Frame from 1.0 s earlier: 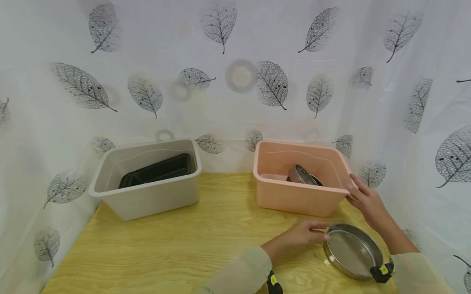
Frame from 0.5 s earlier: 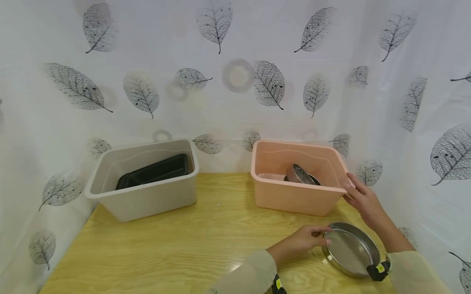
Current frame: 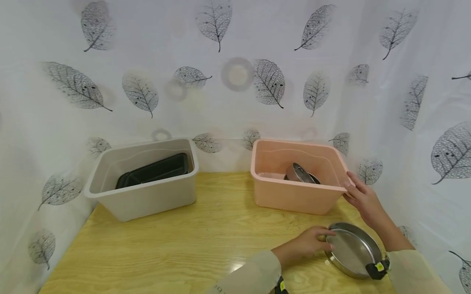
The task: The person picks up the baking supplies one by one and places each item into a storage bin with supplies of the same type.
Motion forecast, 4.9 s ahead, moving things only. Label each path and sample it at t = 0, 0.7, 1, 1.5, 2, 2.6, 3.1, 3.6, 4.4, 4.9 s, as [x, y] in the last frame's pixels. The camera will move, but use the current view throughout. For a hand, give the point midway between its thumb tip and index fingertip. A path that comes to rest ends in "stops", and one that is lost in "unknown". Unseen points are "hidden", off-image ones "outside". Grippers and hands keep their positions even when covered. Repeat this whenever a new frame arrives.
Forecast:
round silver metal cake pan: [352, 250] [349, 251] [344, 249] [336, 242] [329, 232] [321, 210] [305, 183] [297, 164] [298, 164] [295, 168]
left hand: [336, 240] [334, 236] [329, 233] [320, 226] [311, 216] [301, 194] [286, 169] [281, 151] [286, 152] [287, 157]

